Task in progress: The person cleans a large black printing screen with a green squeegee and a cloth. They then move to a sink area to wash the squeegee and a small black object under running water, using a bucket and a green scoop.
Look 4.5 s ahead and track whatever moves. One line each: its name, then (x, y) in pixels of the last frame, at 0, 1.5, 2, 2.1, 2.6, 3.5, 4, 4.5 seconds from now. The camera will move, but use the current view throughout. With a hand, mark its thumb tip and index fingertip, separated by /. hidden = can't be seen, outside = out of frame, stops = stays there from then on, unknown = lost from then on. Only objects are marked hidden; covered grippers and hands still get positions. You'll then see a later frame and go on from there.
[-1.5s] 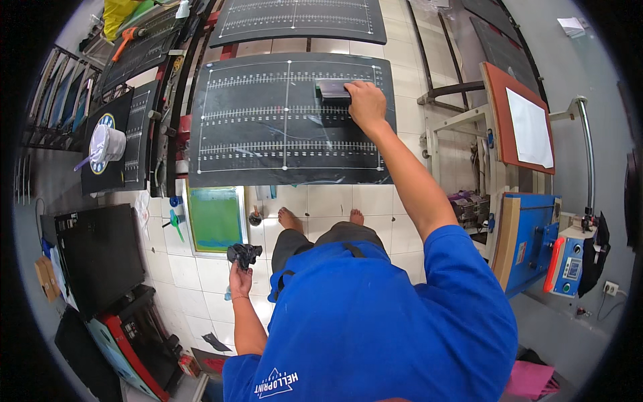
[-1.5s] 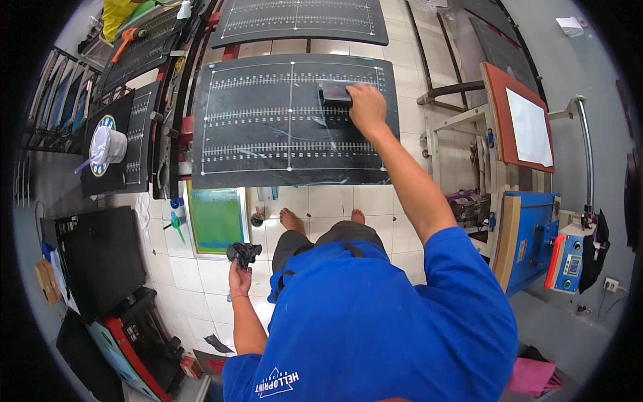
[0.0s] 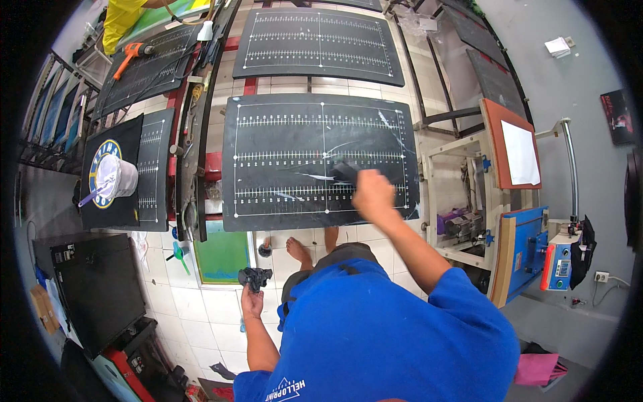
black squeegee with green blade: (347, 171) (240, 106) (247, 201) (259, 211) (271, 173) (308, 216) (254, 175) (336, 153)
crumpled black cloth: (254, 277) (265, 304) (271, 310) (266, 308) (291, 317) (334, 311) (336, 313) (339, 306)
left hand: (246, 283)/(250, 279) (261, 314)/(262, 309) (266, 319)/(268, 314) (263, 316)/(264, 312) (289, 327)/(290, 323) (334, 321)/(334, 317) (336, 324)/(335, 320) (338, 316)/(337, 312)
right hand: (366, 188)/(368, 181) (251, 120)/(255, 116) (267, 199)/(254, 189) (284, 203)/(269, 193) (294, 174)/(289, 169) (326, 203)/(307, 210) (272, 153)/(255, 163) (356, 129)/(339, 138)

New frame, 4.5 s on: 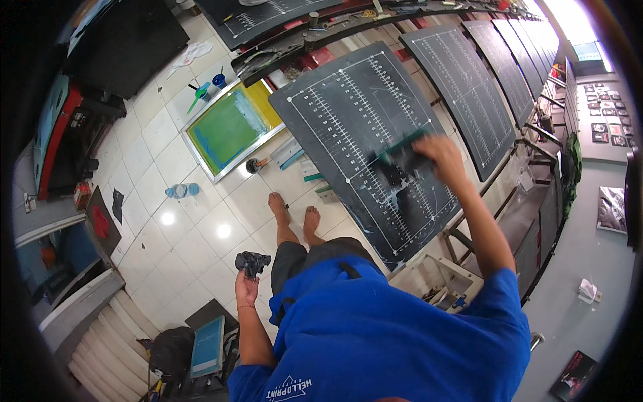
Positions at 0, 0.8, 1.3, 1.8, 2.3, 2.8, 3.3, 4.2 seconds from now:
black squeegee with green blade: (402, 154) (429, 175) (435, 202) (457, 185) (441, 200) (379, 223) (384, 167) (366, 219)
crumpled black cloth: (252, 263) (256, 236) (256, 235) (264, 222) (293, 229) (301, 238) (293, 245) (338, 256)
left hand: (242, 269)/(245, 266) (245, 240)/(249, 238) (247, 238)/(251, 234) (253, 223)/(258, 218) (281, 226)/(286, 221) (290, 235)/(296, 229) (282, 246)/(286, 237) (325, 258)/(329, 249)
right hand: (433, 157)/(417, 146) (453, 182)/(443, 170) (448, 218)/(445, 203) (465, 206)/(466, 193) (446, 217)/(449, 207) (394, 240)/(394, 227) (395, 188)/(396, 180) (387, 225)/(373, 215)

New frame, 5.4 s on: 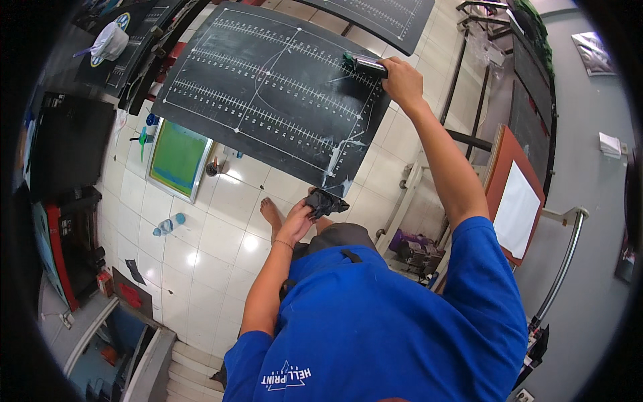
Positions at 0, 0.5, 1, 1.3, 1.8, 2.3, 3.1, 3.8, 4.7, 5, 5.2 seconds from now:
black squeegee with green blade: (367, 65) (330, 169) (321, 214) (309, 231) (334, 242) (379, 251) (379, 292) (377, 308) (362, 201) (373, 220) (383, 218)
crumpled black cloth: (325, 203) (327, 196) (334, 187) (328, 198) (311, 207) (327, 227) (346, 275) (380, 273) (203, 192) (197, 165) (168, 138)
left hand: (312, 206)/(317, 198) (318, 196)/(323, 189) (318, 198)/(331, 199) (313, 207)/(328, 210) (298, 209)/(311, 208) (314, 225)/(326, 222) (343, 282)/(350, 272) (370, 283)/(377, 271) (198, 201)/(199, 192) (190, 169)/(190, 161) (171, 140)/(168, 134)
right hand: (388, 80)/(380, 67) (351, 187)/(343, 168) (336, 233)/(330, 215) (325, 248)/(319, 230) (348, 255)/(344, 241) (372, 267)/(381, 255) (375, 302)/(380, 293) (373, 320)/(376, 310) (358, 220)/(366, 212) (367, 238)/(373, 232) (379, 236)/(387, 228)

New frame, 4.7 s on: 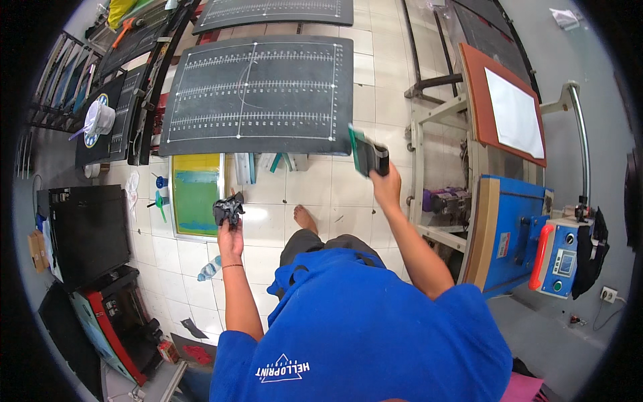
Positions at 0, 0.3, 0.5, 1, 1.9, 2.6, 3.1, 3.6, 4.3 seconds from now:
black squeegee with green blade: (369, 154) (386, 166) (394, 160) (386, 151) (261, 335) (260, 391) (251, 355) (342, 279) (347, 240)
crumpled black cloth: (228, 209) (216, 188) (182, 175) (199, 201) (327, 391) outside hidden hidden hidden
left hand: (226, 218)/(225, 210) (210, 194)/(208, 187) (185, 175)/(180, 172) (196, 213)/(197, 207) (335, 392)/(330, 392) outside (295, 362)/(295, 358) (335, 372)/(336, 372) (277, 334)/(278, 329)
right hand: (373, 172)/(377, 163) (388, 184)/(392, 178) (397, 177)/(401, 169) (387, 164)/(393, 154) (266, 336)/(255, 330) (264, 394)/(254, 389) (257, 358)/(246, 352) (348, 281)/(346, 272) (361, 250)/(360, 243)

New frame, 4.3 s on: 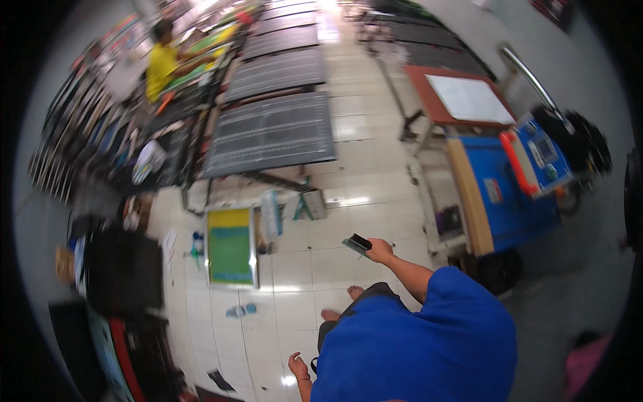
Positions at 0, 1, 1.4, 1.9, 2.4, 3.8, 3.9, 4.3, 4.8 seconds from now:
black squeegee with green blade: (358, 244) (425, 309) (395, 225) (392, 241) (403, 245) (319, 210) (318, 215) (334, 232) (357, 209)
left hand: (299, 357)/(300, 352) (293, 299)/(294, 298) (279, 310)/(277, 308) (284, 313)/(282, 313) (271, 269)/(273, 271) (257, 313)/(257, 311) (255, 316)/(255, 314) (236, 319)/(238, 318) (252, 327)/(253, 323)
right hand: (371, 251)/(371, 246) (426, 320)/(429, 316) (399, 232)/(401, 227) (396, 243)/(398, 240) (406, 249)/(407, 246) (326, 216)/(326, 209) (325, 221)/(325, 212) (339, 238)/(341, 233) (361, 216)/(368, 210)

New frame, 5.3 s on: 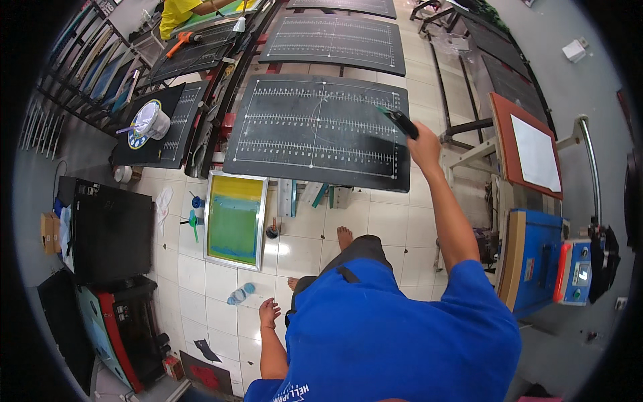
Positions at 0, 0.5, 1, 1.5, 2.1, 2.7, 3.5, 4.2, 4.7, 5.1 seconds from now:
black squeegee with green blade: (400, 122) (308, 106) (375, 87) (391, 78) (282, 165) (245, 111) (314, 170) (369, 143) (422, 172) (423, 163)
left hand: (271, 301)/(273, 298) (295, 319)/(297, 317) (283, 294)/(285, 293) (286, 286)/(288, 285) (307, 307)/(310, 307) (311, 313)/(314, 311) (301, 296)/(304, 296) (297, 291)/(298, 291) (334, 286)/(334, 286) (335, 304)/(335, 303)
right hand: (411, 135)/(411, 127) (323, 113)/(322, 113) (388, 100)/(384, 93) (399, 90)/(401, 90) (298, 165)/(290, 160) (259, 110)/(260, 109) (339, 160)/(319, 165) (392, 144)/(377, 136) (438, 166)/(427, 166) (441, 156)/(429, 154)

